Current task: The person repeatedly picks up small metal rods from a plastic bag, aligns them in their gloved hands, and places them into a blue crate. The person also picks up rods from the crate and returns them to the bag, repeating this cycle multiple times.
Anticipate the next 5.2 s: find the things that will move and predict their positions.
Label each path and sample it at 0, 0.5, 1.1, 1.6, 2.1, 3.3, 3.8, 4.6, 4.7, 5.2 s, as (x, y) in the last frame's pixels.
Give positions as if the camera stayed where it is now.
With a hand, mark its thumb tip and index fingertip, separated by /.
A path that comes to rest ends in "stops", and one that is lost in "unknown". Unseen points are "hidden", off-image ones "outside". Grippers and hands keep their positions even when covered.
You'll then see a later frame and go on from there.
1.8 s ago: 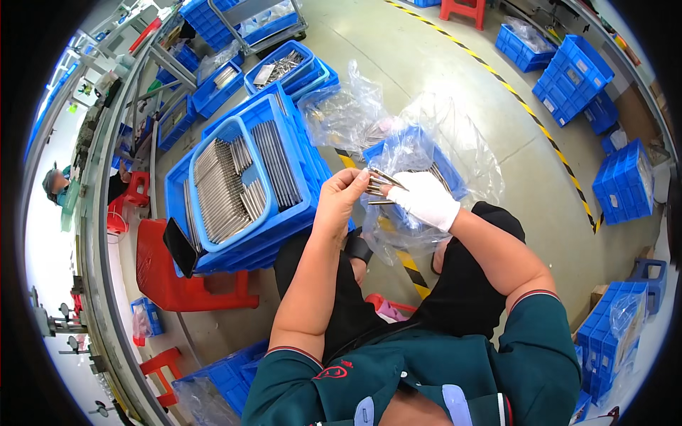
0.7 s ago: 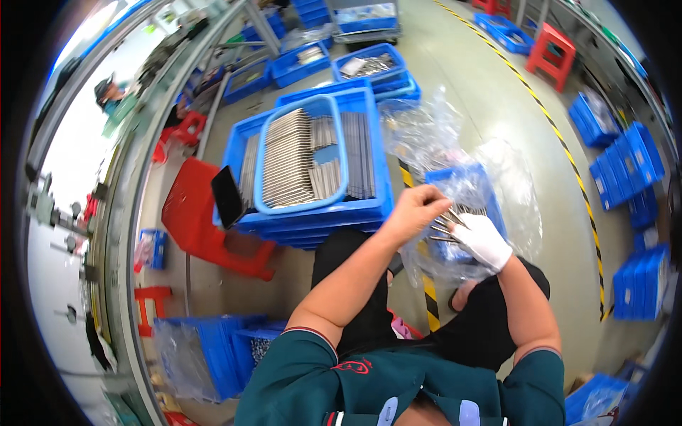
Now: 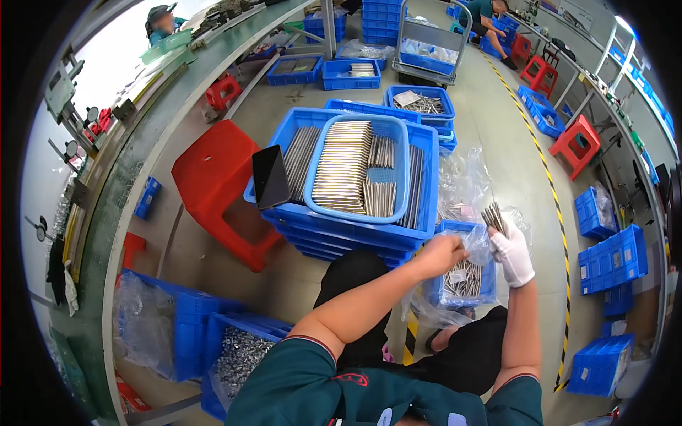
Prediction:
bunch of metal rods: (494, 218) (349, 150) (335, 150) (339, 150) (337, 151) hidden hidden hidden hidden hidden
left hand: (467, 254)/(457, 255) (474, 267)/(473, 261) (470, 263)/(469, 260) (470, 262)/(471, 259) (470, 262)/(472, 256) (471, 272)/(465, 267) (471, 274)/(469, 269) (471, 258)/(470, 258) stops
right hand: (489, 231)/(488, 232) (357, 159)/(363, 155) (345, 154)/(346, 148) (345, 151)/(348, 148) (349, 153)/(348, 154) (405, 138)/(403, 135) (492, 236)/(493, 235) (454, 286)/(453, 286) (449, 285)/(447, 285) (444, 278)/(456, 275)

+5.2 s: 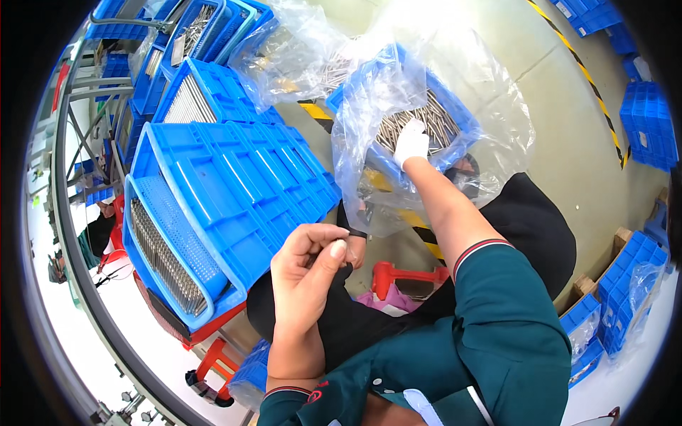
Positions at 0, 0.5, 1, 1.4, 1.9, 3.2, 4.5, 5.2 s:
bunch of metal rods: hidden hidden hidden hidden hidden (352, 211) (344, 213) (340, 221)
small metal gauge pin: hidden (346, 246) (343, 243) hidden hidden (305, 227) (308, 230) (305, 234)
left hand: (341, 243)/(342, 233) (338, 245)/(338, 236) (334, 254)/(336, 244) (339, 260)/(339, 250) (336, 259)/(338, 250) (283, 224)/(304, 222) (292, 226)/(309, 222) (296, 240)/(303, 230)
right hand: (405, 139)/(415, 124) (398, 151)/(402, 151) (405, 136)/(405, 132) (408, 144)/(407, 140) (408, 150)/(410, 147) (365, 223)/(366, 229) (355, 235)/(374, 217) (353, 243)/(371, 226)

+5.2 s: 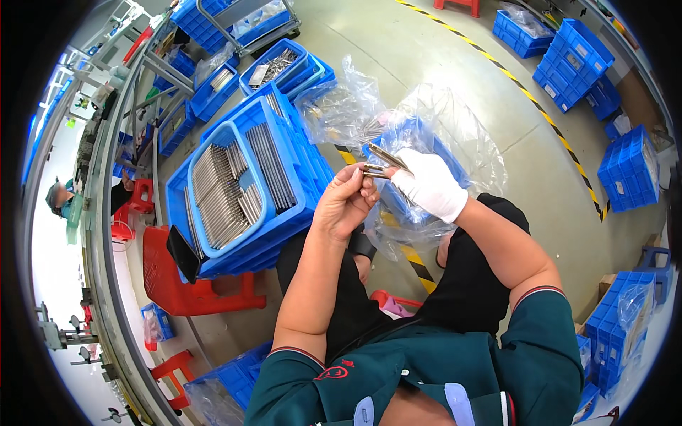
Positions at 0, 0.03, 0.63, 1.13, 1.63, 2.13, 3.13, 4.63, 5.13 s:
bunch of metal rods: (386, 162) (386, 162) (383, 167) (382, 169) (388, 168) (417, 158) (513, 158) (389, 161) (372, 173)
small metal gauge pin: (363, 169) (363, 170) (361, 174) (360, 175) (366, 174) hidden hidden (363, 165) (352, 179)
left hand: (357, 172)/(363, 166) (357, 172)/(364, 166) (355, 179)/(361, 173) (355, 179)/(360, 175) (359, 177)/(365, 174) (395, 166)/(402, 170) (326, 116)/(321, 121) (352, 163)/(354, 150) (344, 178)/(348, 165)
right hand: (391, 173)/(400, 172) (391, 174)/(399, 172) (391, 178)/(400, 174) (390, 178)/(400, 175) (393, 179)/(400, 175) (419, 168)/(426, 167) (502, 167)/(507, 171) (394, 172)/(399, 170) (377, 184)/(387, 183)

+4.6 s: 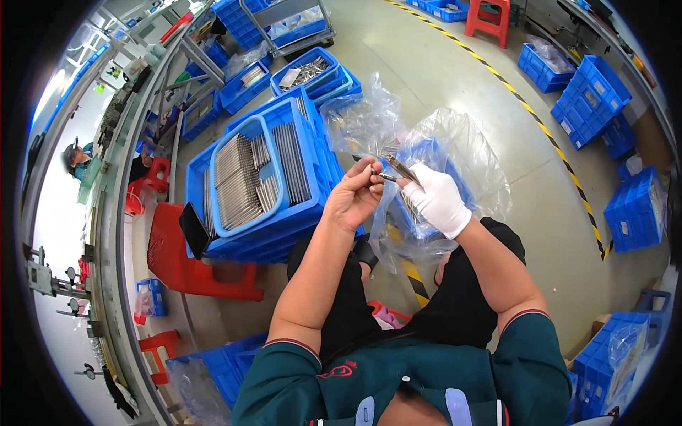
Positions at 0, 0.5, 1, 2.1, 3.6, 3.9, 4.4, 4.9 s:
bunch of metal rods: (401, 171) (384, 181) (384, 186) (389, 189) (385, 198) stops
small metal gauge pin: (377, 173) (365, 184) (370, 187) (371, 184) (370, 187) (367, 185) (369, 183) (364, 179)
left hand: (367, 169)/(371, 158) (358, 182)/(363, 171) (364, 186)/(369, 184) (365, 178)/(372, 182) (366, 183)/(368, 189) (364, 181)/(369, 187) (366, 184)/(373, 184) (358, 178)/(364, 177)
right hand: (404, 182)/(409, 181) (387, 191)/(396, 191) (391, 195)/(399, 193) (392, 196)/(398, 211) (385, 206)/(394, 221) (386, 203)/(395, 217) stops

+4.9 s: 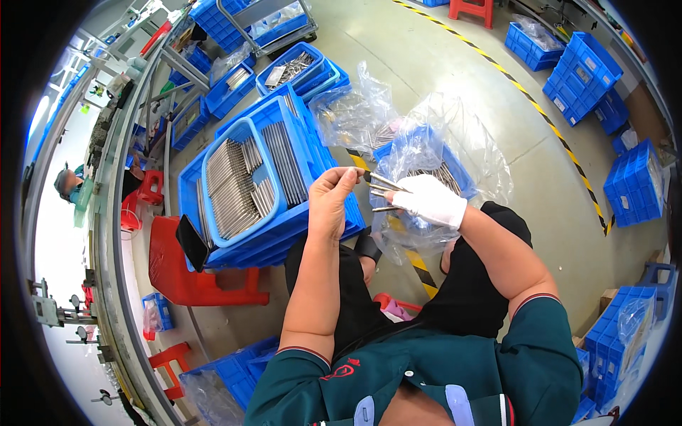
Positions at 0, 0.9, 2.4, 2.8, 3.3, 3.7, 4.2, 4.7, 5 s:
bunch of metal rods: (387, 189) (383, 200) (381, 194) (388, 205) (398, 182) (393, 179) (391, 215) (397, 177) (394, 174)
small metal gauge pin: (361, 174) (365, 187) hidden hidden hidden hidden hidden (363, 170) (368, 175)
left hand: (355, 173)/(361, 172) (360, 184)/(368, 182) (360, 163)/(373, 167) (386, 167)/(397, 178) (387, 166)/(402, 155) (373, 159)/(375, 165) (394, 180)/(387, 179) (356, 165)/(364, 172) (362, 169)/(373, 175)
right hand: (388, 199)/(401, 208) (385, 208)/(399, 217) (386, 211)/(392, 218) (383, 210)/(385, 217) (396, 148)/(392, 151) (398, 164)/(392, 165) (387, 211)/(387, 223) (399, 188)/(399, 198) (399, 186)/(403, 189)

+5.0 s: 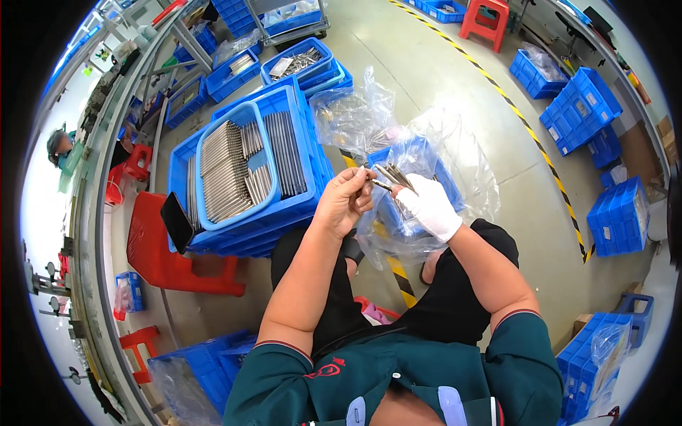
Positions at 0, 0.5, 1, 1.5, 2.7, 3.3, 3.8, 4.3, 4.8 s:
bunch of metal rods: (393, 178) (395, 180) (394, 180) (392, 180) (390, 174) (406, 177) (390, 192) stops
small metal gauge pin: (368, 176) (372, 181) (371, 180) (370, 183) (370, 177) (354, 172) (367, 184) (371, 191) (367, 178)
left hand: (362, 169)/(372, 176) (370, 178)/(378, 176) (363, 180)/(375, 174) (366, 181)/(377, 176) (366, 176)/(374, 178) (355, 171)/(360, 173) (363, 177)/(367, 180) (368, 188)/(368, 188) (362, 177)/(362, 178)
right hand: (397, 190)/(400, 193) (396, 190)/(403, 193) (395, 190)/(403, 194) (395, 190)/(401, 194) (392, 184)/(399, 189) (405, 189)/(407, 193) (392, 203)/(399, 215) stops

